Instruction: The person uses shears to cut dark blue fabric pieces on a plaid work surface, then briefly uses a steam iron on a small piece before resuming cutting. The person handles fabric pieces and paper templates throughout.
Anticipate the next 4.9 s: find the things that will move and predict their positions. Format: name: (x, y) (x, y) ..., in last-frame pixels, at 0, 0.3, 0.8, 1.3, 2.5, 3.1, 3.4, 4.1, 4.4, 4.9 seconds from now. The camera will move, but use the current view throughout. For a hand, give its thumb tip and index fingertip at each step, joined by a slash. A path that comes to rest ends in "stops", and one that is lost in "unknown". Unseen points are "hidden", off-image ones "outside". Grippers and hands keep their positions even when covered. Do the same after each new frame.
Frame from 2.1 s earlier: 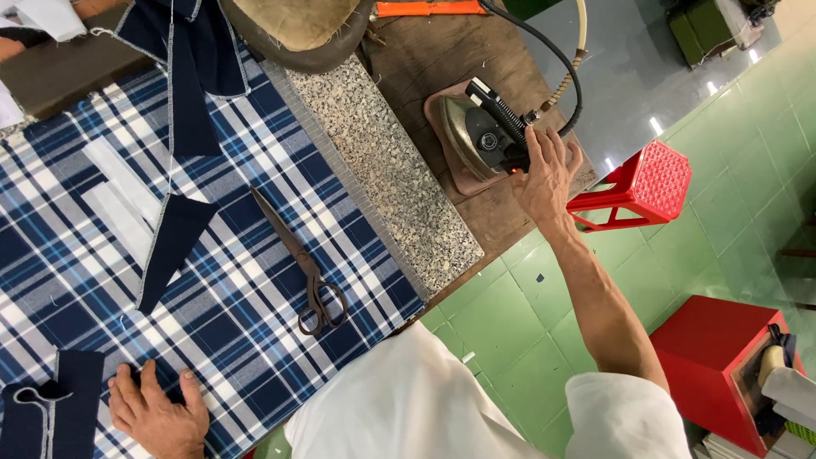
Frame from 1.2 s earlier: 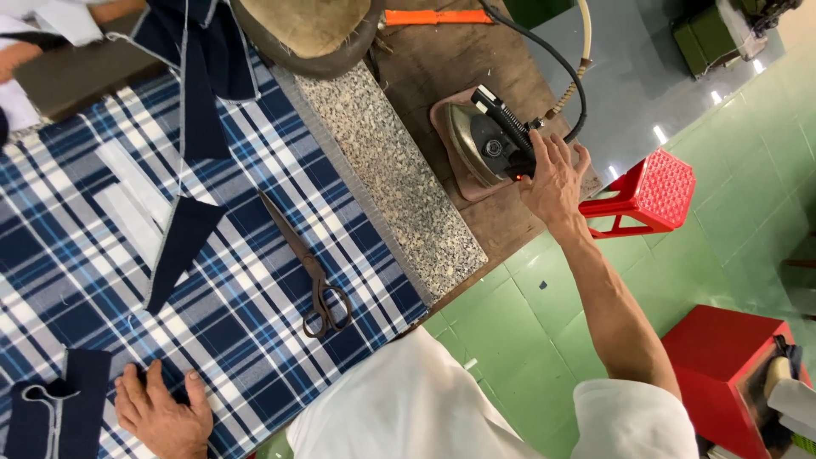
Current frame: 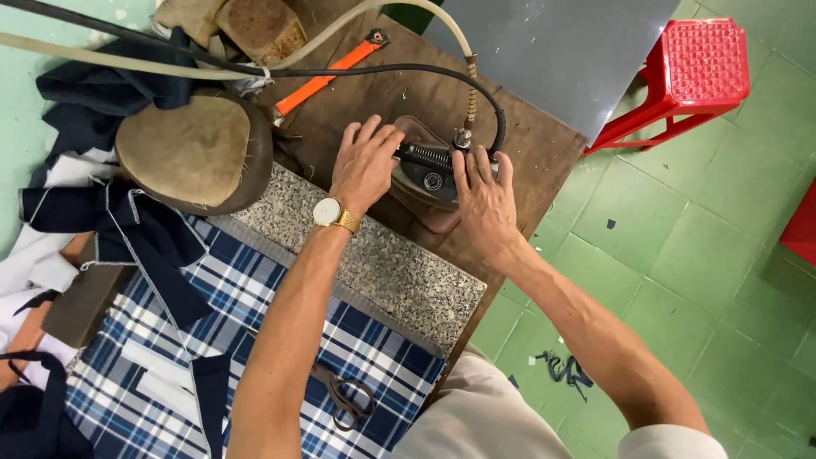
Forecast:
left hand: (397, 160)/(401, 134) (391, 160)/(400, 138) (384, 175)/(392, 131) (276, 448)/(265, 440) outside (390, 184)/(379, 136) (399, 172)/(395, 144) outside outside outside
right hand: (472, 193)/(459, 153) (471, 194)/(459, 153) (478, 195)/(457, 151) (472, 201)/(450, 159) (468, 204)/(423, 158) (476, 204)/(447, 151) (474, 202)/(448, 149) (393, 254)/(396, 216) (308, 434)/(286, 430) (327, 448)/(311, 438)

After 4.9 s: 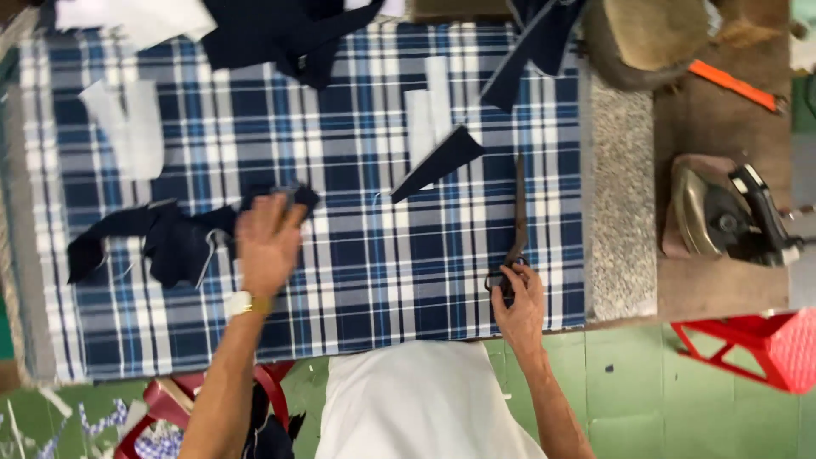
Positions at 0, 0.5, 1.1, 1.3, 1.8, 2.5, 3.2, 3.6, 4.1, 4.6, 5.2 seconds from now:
large dark metal shears: (519, 236) (518, 232) (523, 240) (537, 247) (495, 279) (371, 273) (358, 283) (407, 266) (493, 244) (496, 237) (496, 237)
tapered navy fabric piece: (442, 161) (442, 161) (470, 147) (447, 174) (291, 276) (274, 263) (277, 263) (268, 264) (260, 263) stops
navy fabric strips with white edging: (278, 207) (189, 211) stops
left hand: (299, 230)/(304, 206) (423, 165)/(410, 151) (466, 145)/(459, 146) (449, 168)/(449, 169) (285, 269)/(288, 276) (296, 278)/(284, 265) (295, 277)/(284, 264) (302, 284)/(284, 266) (510, 267)/(498, 251) (729, 212)/(753, 178) (725, 196)/(738, 179)
right hand: (496, 285)/(502, 267) (501, 283)/(507, 270) (517, 279)/(531, 260) (532, 289)/(528, 269) (508, 323)/(489, 293) (374, 303)/(379, 290) (367, 308)/(371, 310) (410, 303)/(413, 271) (510, 284)/(515, 269) (796, 258)/outside (775, 263)/(814, 234)

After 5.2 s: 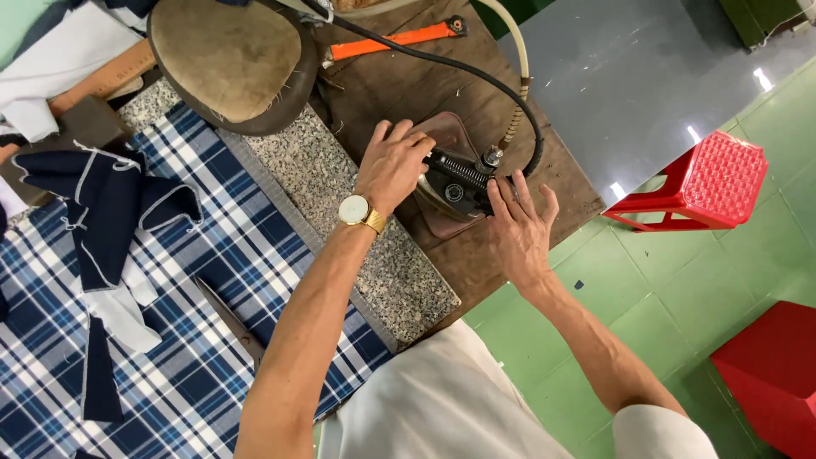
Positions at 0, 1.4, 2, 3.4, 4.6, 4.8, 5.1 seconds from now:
large dark metal shears: (242, 334) (242, 334) (239, 344) (166, 413) (195, 432) (175, 416) (115, 414)
tapered navy fabric piece: (101, 376) (101, 376) (101, 376) (101, 376) outside outside outside
white interfacing strip: (125, 323) (125, 323) (125, 323) (127, 354) (226, 260) stops
left hand: (429, 167)/(429, 146) (361, 283)/(350, 267) outside (120, 413)/(87, 407) (66, 458)/(52, 441) (92, 458)/(63, 450) (94, 455)/(64, 448)
right hand: (494, 217)/(490, 181) (506, 218)/(498, 185) (255, 407)/(250, 379) outside/(182, 413) outside/(206, 443) (176, 452)/(200, 419) (106, 458)/(145, 416)

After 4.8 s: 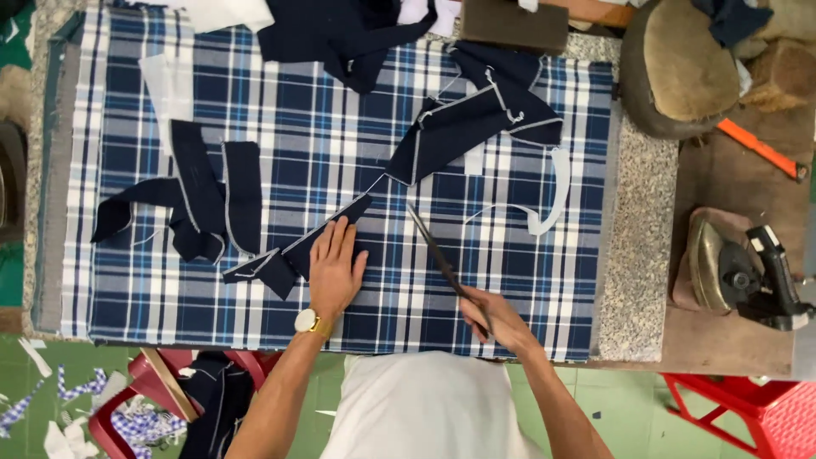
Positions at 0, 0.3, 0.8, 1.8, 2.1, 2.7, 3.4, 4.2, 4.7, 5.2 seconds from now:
large dark metal shears: (449, 272) (419, 234) (423, 258) (481, 288) (504, 289) (551, 280) (524, 290) (461, 284) (457, 276) (509, 287)
tapered navy fabric piece: (314, 241) (314, 241) (312, 241) (265, 229) stops
wide notched navy fabric panel: (446, 134) (446, 134) (446, 134) (446, 134) (464, 126) (397, 200) (372, 207) stops
left hand: (365, 250)/(354, 227) (364, 249)/(352, 226) (365, 249)/(352, 225) (383, 200)/(363, 182) (437, 160)/(426, 156) (345, 234)/(350, 221) (439, 189)/(428, 177) (399, 202)/(404, 205) (405, 203)/(409, 207) (458, 171)/(458, 170)
right hand: (457, 300)/(453, 288) (427, 263)/(435, 253) (439, 284)/(441, 279) (490, 328)/(480, 305) (502, 321)/(493, 313) (563, 310)/(540, 303) (533, 329)/(517, 313) (478, 320)/(459, 304) (465, 315)/(459, 296) (517, 327)/(502, 312)

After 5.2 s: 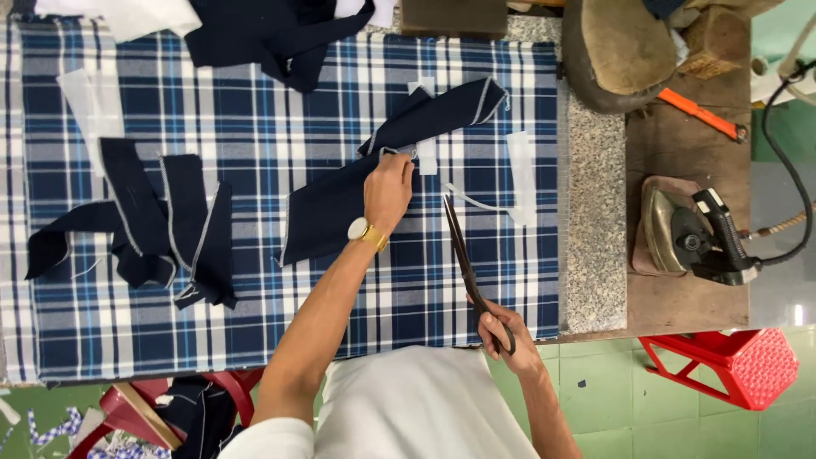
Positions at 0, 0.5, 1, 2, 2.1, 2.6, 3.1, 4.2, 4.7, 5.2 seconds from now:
large dark metal shears: (468, 274) (460, 280) (415, 282) (483, 270) (474, 268) (483, 275) (475, 280) (383, 258) (367, 249) (407, 288)
wide notched navy fabric panel: (334, 207) (325, 210) (317, 216) (337, 207) (337, 207) (370, 197) (290, 265) (276, 254) (276, 253) (234, 225)
left hand: (410, 163)/(410, 161) (379, 173)/(383, 173) (344, 203)/(349, 205) (302, 368)/(288, 374) (295, 302)/(279, 299) (353, 222)/(358, 217) (272, 262)/(275, 255) (336, 279)/(322, 259) (337, 280)/(322, 260) (264, 236)/(249, 217)
right hand: (483, 312)/(468, 299) (482, 320)/(458, 304) (436, 318)/(422, 299) (492, 300)/(480, 289) (483, 300)/(473, 287) (491, 309)/(484, 295) (483, 312)/(477, 296) (387, 285)/(388, 281) (370, 274)/(378, 267) (422, 321)/(419, 303)

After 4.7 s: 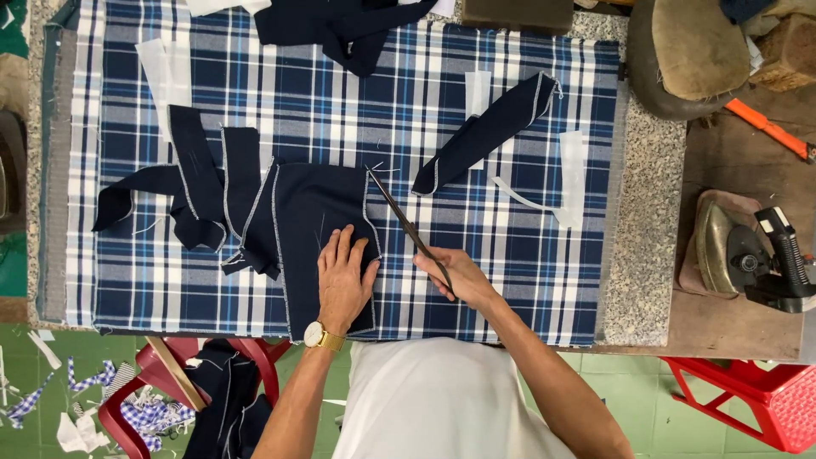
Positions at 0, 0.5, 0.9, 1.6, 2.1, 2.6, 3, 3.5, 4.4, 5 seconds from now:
large dark metal shears: (412, 233) (447, 276) (504, 279) (573, 250) (555, 253) (583, 287) (578, 280) (552, 280) (555, 239) (570, 251)
wide notched navy fabric panel: (321, 229) (284, 199) (267, 214) stops
long notched navy fabric panel: (487, 131) (487, 131) (509, 132) (441, 223) (449, 215) (610, 223) (451, 238) (423, 241) stops
left hand: (377, 262)/(365, 240) (311, 212)/(299, 192) (447, 196)/(419, 183) (359, 243)/(359, 237) (396, 220)/(390, 212) (524, 209)/(531, 211) (377, 228)/(376, 227) (404, 214)/(403, 208) (489, 190)/(484, 193) (439, 153)/(441, 153)
right hand: (414, 258)/(419, 252) (460, 310)/(456, 293) (516, 312)/(505, 300) (590, 274)/(565, 274) (572, 285)/(553, 270) (595, 320)/(576, 307) (589, 316)/(572, 303) (572, 315)/(563, 302) (581, 273)/(579, 255) (593, 285)/(589, 269)

